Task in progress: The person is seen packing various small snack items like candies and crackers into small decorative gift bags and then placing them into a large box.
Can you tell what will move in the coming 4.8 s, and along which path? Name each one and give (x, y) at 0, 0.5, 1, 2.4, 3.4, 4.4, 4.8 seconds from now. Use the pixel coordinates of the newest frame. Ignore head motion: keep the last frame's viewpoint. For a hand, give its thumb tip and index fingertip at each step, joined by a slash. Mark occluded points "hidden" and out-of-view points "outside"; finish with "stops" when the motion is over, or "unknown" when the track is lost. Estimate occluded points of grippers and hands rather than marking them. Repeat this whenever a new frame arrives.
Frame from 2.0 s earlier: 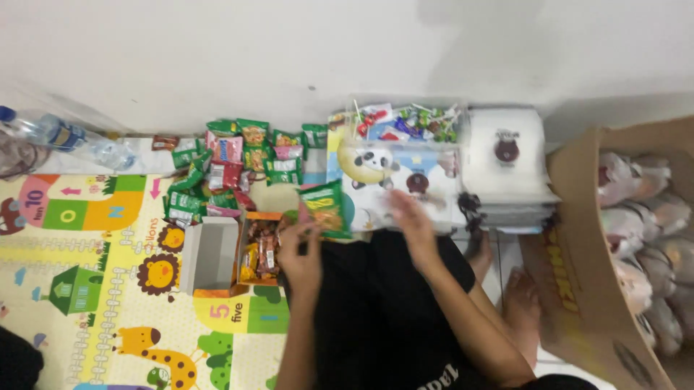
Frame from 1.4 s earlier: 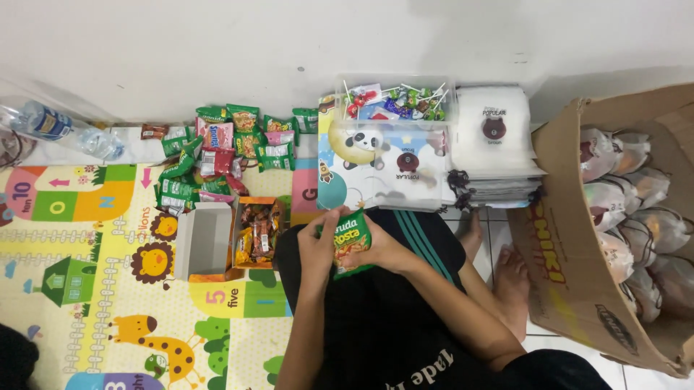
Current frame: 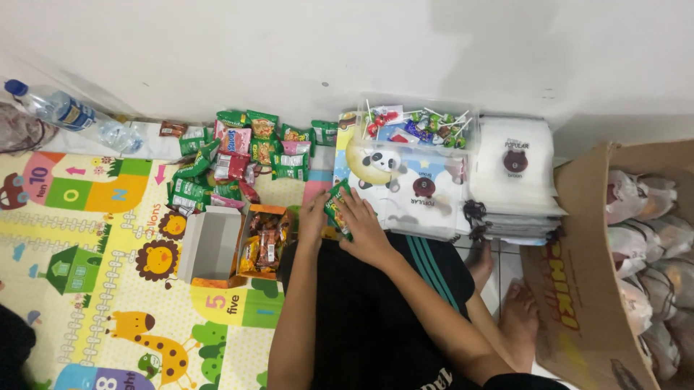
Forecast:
green Garuda Rosta snack packet: (340, 209) (338, 198) (332, 192) (354, 215) (354, 215) (354, 215) (352, 205)
red Hello Panda snack packet: hidden hidden hidden (342, 205) (330, 268) (338, 257) (309, 201)
left hand: (329, 191)/(328, 194) (323, 190)/(325, 184) (275, 182)/(272, 180) (336, 229)/(343, 212) (299, 227)/(317, 229) (324, 237)/(329, 238) (294, 196)/(298, 199)
right hand: (342, 239)/(333, 197) (333, 235)/(323, 197) (327, 242)/(322, 197) (345, 232)/(363, 196) (326, 267)/(343, 224) (366, 224)/(357, 240) (339, 230)/(338, 209)

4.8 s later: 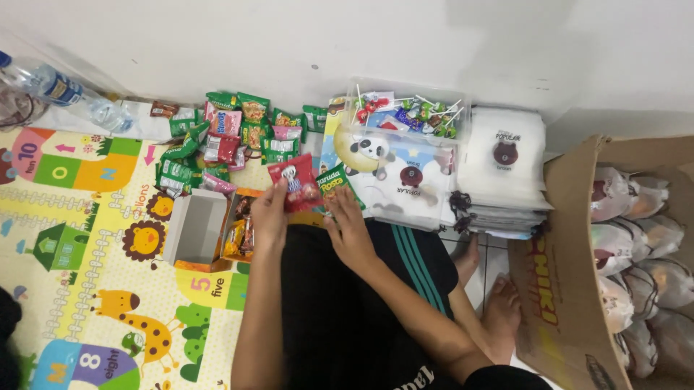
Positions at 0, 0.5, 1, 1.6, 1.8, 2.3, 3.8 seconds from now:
red Hello Panda snack packet: (295, 183) (324, 148) stops
yellow wrapped snack bar: (235, 238) (235, 238) (228, 233) (220, 227) (231, 223) (335, 244) (376, 140)
left hand: (284, 180)/(288, 183) (316, 150)/(310, 153) (243, 220)/(238, 214) (227, 230)/(220, 223) (230, 230)/(226, 220) (327, 246)/(325, 231) (310, 216)/(314, 215)
right hand: (327, 215)/(327, 194) (328, 220)/(327, 191) (330, 216)/(326, 197) (349, 209)/(335, 202) (341, 217)/(333, 209) (340, 226)/(342, 213) (377, 151)/(386, 145)

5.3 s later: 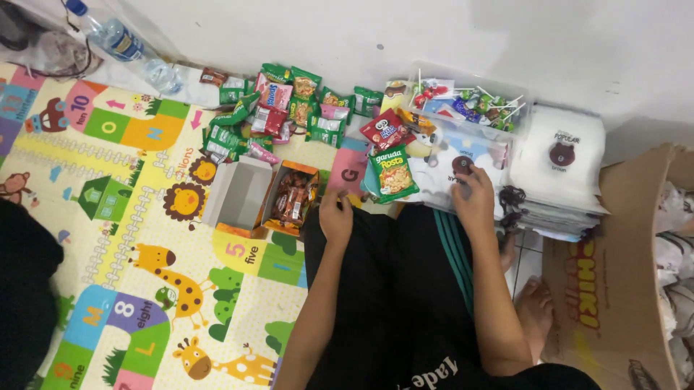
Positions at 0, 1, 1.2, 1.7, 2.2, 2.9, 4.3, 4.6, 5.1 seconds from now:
open orange snack box: (266, 197) (265, 199) (266, 196) (252, 224) (250, 221) (257, 229) stops
red lollipop in white wrapper: (438, 90) (438, 90) (438, 90) (438, 90) (438, 90) (438, 90) (466, 77) (456, 121) (418, 156)
left hand: (341, 196)/(345, 191) (269, 202)/(267, 199) (269, 213)/(268, 196) (256, 237)/(255, 215) (277, 205)/(276, 189) (345, 194)/(356, 188) stops
right hand: (454, 185)/(456, 175) (452, 184)/(455, 174) (453, 183)/(456, 173) (452, 182)/(455, 172) (459, 182)/(458, 169) (466, 106)/(458, 99) (462, 86)/(471, 80) (456, 130)/(459, 135) (413, 163)/(430, 161)

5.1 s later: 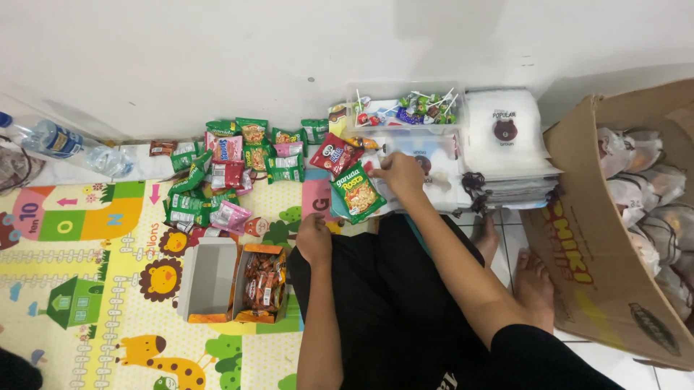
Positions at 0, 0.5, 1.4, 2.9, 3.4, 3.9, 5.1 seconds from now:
green Garuda Rosta snack packet: (358, 193) (355, 200) (452, 253) (462, 204) (422, 226) (446, 213) (446, 178)
frosted gift bag with bear print: (422, 170) (422, 170) (422, 170) (462, 211) (434, 235) (446, 239) (432, 198)
left hand: (314, 224)/(323, 218) (315, 225)/(324, 219) (358, 220)/(369, 217) (465, 260)/(450, 245) (416, 233)/(397, 219) (429, 239)/(424, 234) (414, 221)/(396, 206)
right hand: (369, 175)/(384, 169) (348, 203)/(343, 176) (469, 245)/(469, 243) (480, 236)/(474, 226) (469, 252)/(465, 237) (461, 246)/(460, 227) (456, 233)/(461, 204)

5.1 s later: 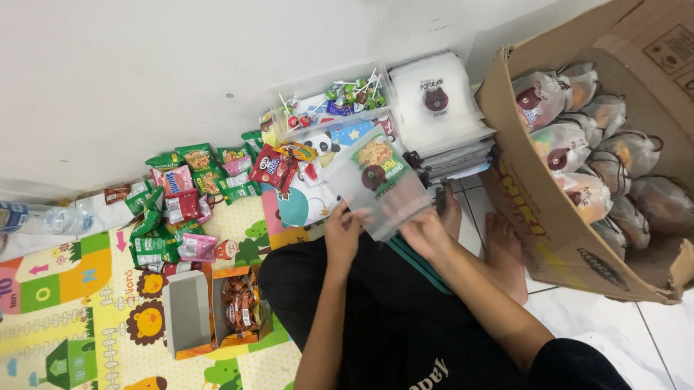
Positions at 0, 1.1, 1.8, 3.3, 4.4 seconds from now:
green Garuda Rosta snack packet: (378, 165) (377, 145) stops
red Hello Panda snack packet: (273, 169) (273, 169) (273, 169) (416, 235) (372, 180)
frosted gift bag with bear print: (377, 184) (377, 167) stops
left hand: (362, 213)/(345, 201) (372, 220)/(365, 199) (357, 215)/(336, 196) (375, 235)/(377, 229) (381, 209)/(384, 204)
right hand: (405, 214)/(406, 184) (424, 201)/(425, 194) (412, 207)/(400, 204) (431, 226)/(428, 221) (390, 199)/(391, 196)

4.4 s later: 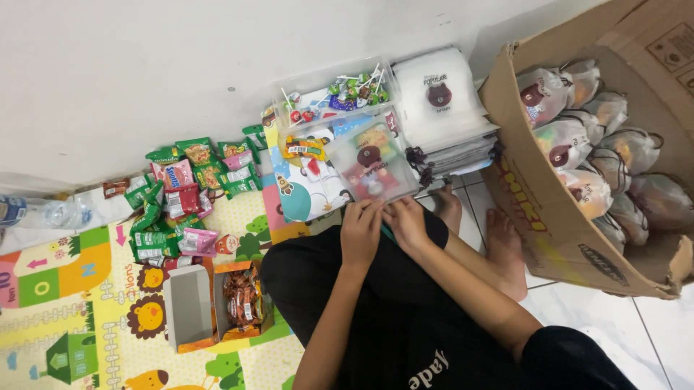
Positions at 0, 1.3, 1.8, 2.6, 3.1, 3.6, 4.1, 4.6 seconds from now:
green Garuda Rosta snack packet: (375, 142) (383, 150) (381, 151) (382, 149) (380, 147) (384, 148) (393, 150) (383, 147)
red Hello Panda snack packet: (371, 178) (361, 170) (360, 165) (367, 179) (365, 176) (368, 180) (366, 177) (364, 174)
frosted gift bag with bear print: (372, 163) (374, 172) (377, 175) (383, 181) (383, 176) (385, 178) (391, 174) (381, 168)
left hand: (380, 207)/(382, 202) (388, 214)/(388, 185) (352, 159)/(352, 143) (364, 138)/(354, 148) (357, 136)/(349, 146) (360, 134)/(362, 139) (384, 130)/(377, 123) (411, 200)/(412, 177)
right hand: (389, 197)/(389, 193) (394, 183)/(377, 183) (396, 220)/(385, 186) (421, 175)/(399, 174) (415, 175)/(407, 177) (420, 167)/(418, 179) (421, 166)/(411, 174) (416, 176)/(409, 183)

